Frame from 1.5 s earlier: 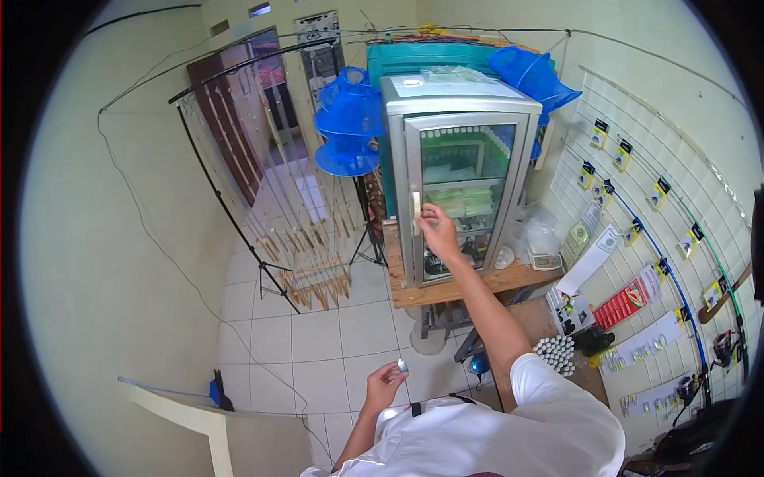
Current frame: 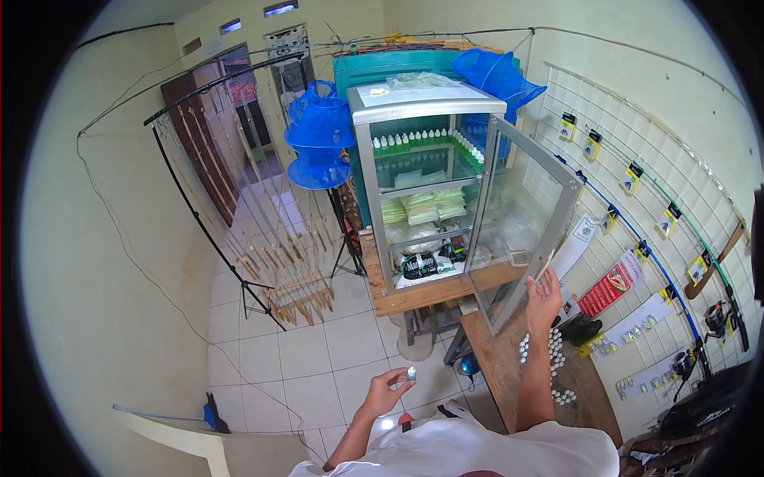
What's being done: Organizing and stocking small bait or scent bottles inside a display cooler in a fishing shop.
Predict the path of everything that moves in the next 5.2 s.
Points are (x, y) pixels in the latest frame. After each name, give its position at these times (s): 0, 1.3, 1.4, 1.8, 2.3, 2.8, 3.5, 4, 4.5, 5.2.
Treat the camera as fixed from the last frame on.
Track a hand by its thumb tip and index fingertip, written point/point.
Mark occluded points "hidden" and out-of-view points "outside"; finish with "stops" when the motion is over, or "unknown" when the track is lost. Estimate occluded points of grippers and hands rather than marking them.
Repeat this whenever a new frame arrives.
glass cooler door with metal frame: (521, 227) (529, 208) (529, 208) (529, 208) (529, 208) (529, 208) (529, 208) (529, 208) (525, 226) (460, 204)
small green bottle with white cap: (411, 376) (438, 239) (438, 208) (427, 152) hidden hidden hidden hidden hidden hidden
left hand: (413, 385)/(409, 372) (392, 295)/(381, 275) (386, 270)/(374, 250) (378, 215)/(361, 198) (375, 219)/(362, 203) (376, 221)/(362, 204) (375, 229)/(361, 208) (412, 274)/(400, 251) (477, 324)/(479, 299) (427, 290)/(425, 274)
right hand: (530, 280)/(545, 266) (432, 245)/(435, 238) (434, 213)/(437, 208) (420, 155)/(426, 148) (417, 152)/(421, 144) (414, 156)/(418, 137) (428, 165)/(434, 164) (466, 270)/(469, 260) (544, 286)/(545, 275) (453, 269)/(438, 269)

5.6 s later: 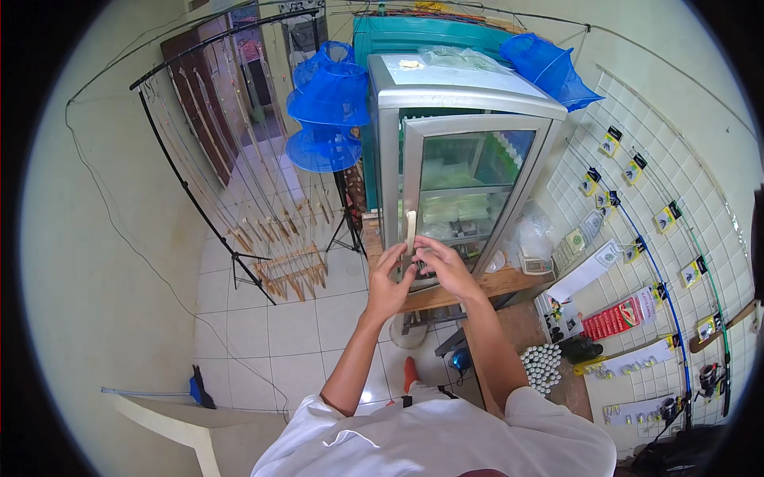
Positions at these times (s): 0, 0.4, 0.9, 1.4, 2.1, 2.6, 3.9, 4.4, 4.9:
small green bottle with white cap: hidden hidden hidden hidden hidden hidden (549, 402) (529, 394) (459, 363)
left hand: (413, 268)/(407, 244) (396, 298)/(388, 277) (436, 370)/(438, 358) (493, 405)/(497, 394) (528, 399)/(534, 386) (523, 390)/(533, 386) (544, 413)/(548, 405) (526, 403)/(532, 393) (458, 373)/(458, 358)
right hand: (420, 251)/(413, 240) (436, 295)/(431, 281) (466, 398)/(463, 391) (502, 412)/(498, 404) (537, 397)/(538, 395) (528, 391)/(526, 392) (551, 405)/(552, 399) (528, 398)/(530, 392) (469, 358)/(469, 334)

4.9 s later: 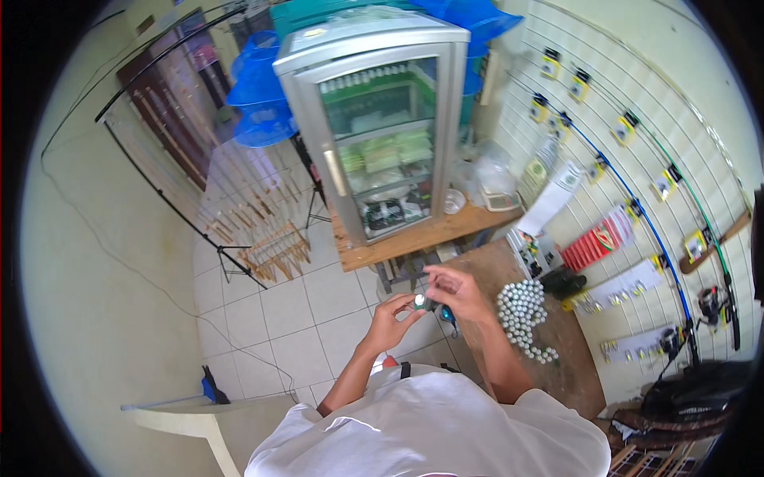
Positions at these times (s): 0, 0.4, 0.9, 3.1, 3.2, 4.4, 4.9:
glass cooler door with metal frame: (382, 145) (382, 145) (396, 146) (505, 140) stops
small green bottle with white cap: (421, 303) (369, 300) (358, 293) (404, 175) (403, 165) hidden hidden
left hand: (422, 314)/(421, 298) (373, 309)/(370, 296) (363, 302)/(358, 289) (379, 223)/(364, 200) (368, 214)/(352, 192) (328, 170)/(314, 151) (327, 170)/(314, 152)
right hand: (427, 295)/(424, 270) (364, 196)/(368, 175) (353, 201)/(353, 184) (402, 188)/(404, 178) (402, 174)/(403, 164) (382, 87)/(386, 71) (381, 90)/(385, 74)

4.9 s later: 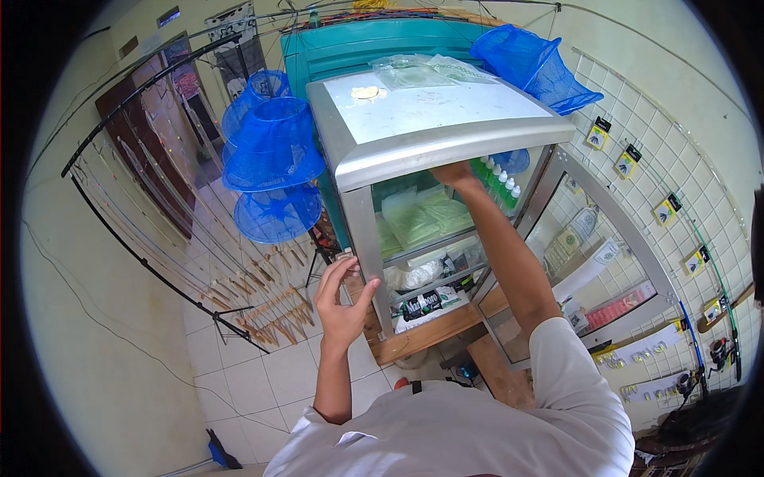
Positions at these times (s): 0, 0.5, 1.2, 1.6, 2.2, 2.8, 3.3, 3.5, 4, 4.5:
glass cooler door with metal frame: (587, 255) (587, 255) (587, 255) (587, 255) (544, 275) (486, 279) (455, 254) (453, 243) (439, 249) (439, 249)
left hand: (374, 282)/(356, 259) (375, 282)/(356, 258) (394, 324)/(368, 308) (476, 371)/(464, 354) (536, 392)/(536, 370) (480, 381)/(474, 359) (417, 349)/(408, 325) (410, 339)/(398, 314) (412, 355)/(398, 331) (488, 382)/(492, 357)
right hand: (418, 159)/(421, 138) (426, 156)/(429, 138) (467, 249)/(465, 234) (505, 386)/(503, 375) (556, 353)/(554, 329) (484, 365)/(473, 345) (424, 333)/(413, 317) (416, 323)/(405, 309) (461, 341)/(450, 332) (519, 386)/(510, 382)

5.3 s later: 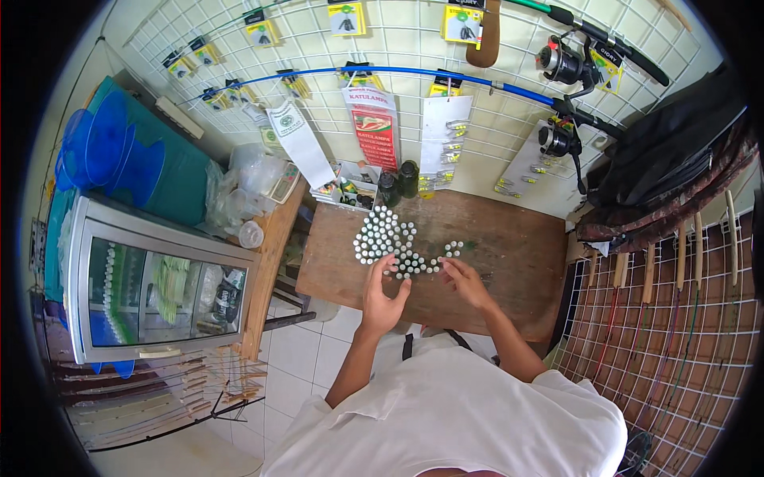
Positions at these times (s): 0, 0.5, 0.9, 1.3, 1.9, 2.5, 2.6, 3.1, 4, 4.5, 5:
glass cooler door with metal frame: (165, 296) (165, 296) (165, 296) (165, 296) (165, 296) (165, 296) (165, 296) (165, 296) (157, 284) (182, 278) (207, 191)
small green bottle with white cap: hidden hidden hidden hidden (421, 271) (365, 299) (347, 313) (289, 369) (269, 408) (259, 386) (256, 357)
left hand: (406, 282)/(392, 256) (437, 250)/(429, 222) (442, 257)/(438, 235) (439, 268)/(433, 247) (423, 282)/(424, 271) (372, 308)/(369, 294) (355, 319)/(351, 306) (298, 375)/(288, 366) (278, 409)/(266, 405) (267, 384)/(257, 382) (265, 360)/(253, 353)
right hand: (444, 264)/(439, 260) (448, 251)/(449, 243) (445, 254)/(442, 248) (445, 248)/(446, 248) (424, 272)/(421, 265) (365, 301)/(362, 291) (345, 313)/(343, 303) (234, 349)/(228, 342) (176, 343)/(166, 326) (241, 324)/(224, 312) (281, 222)/(273, 209)

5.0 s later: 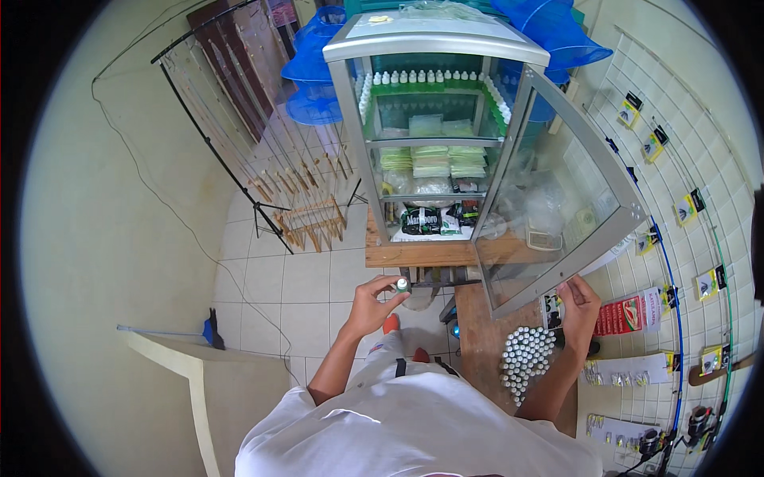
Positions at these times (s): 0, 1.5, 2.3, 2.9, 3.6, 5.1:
small green bottle with white cap: (402, 286) (430, 216) hidden hidden hidden hidden
left hand: (403, 297)/(404, 282) (424, 230)/(421, 208) (363, 168)/(354, 145) (359, 169)/(354, 149) unknown
right hand: (559, 286)/(564, 271) (427, 224)/(434, 206) (460, 92)/(466, 78) (456, 93)/(461, 75) (466, 92)/(469, 78) (567, 303)/(575, 289)

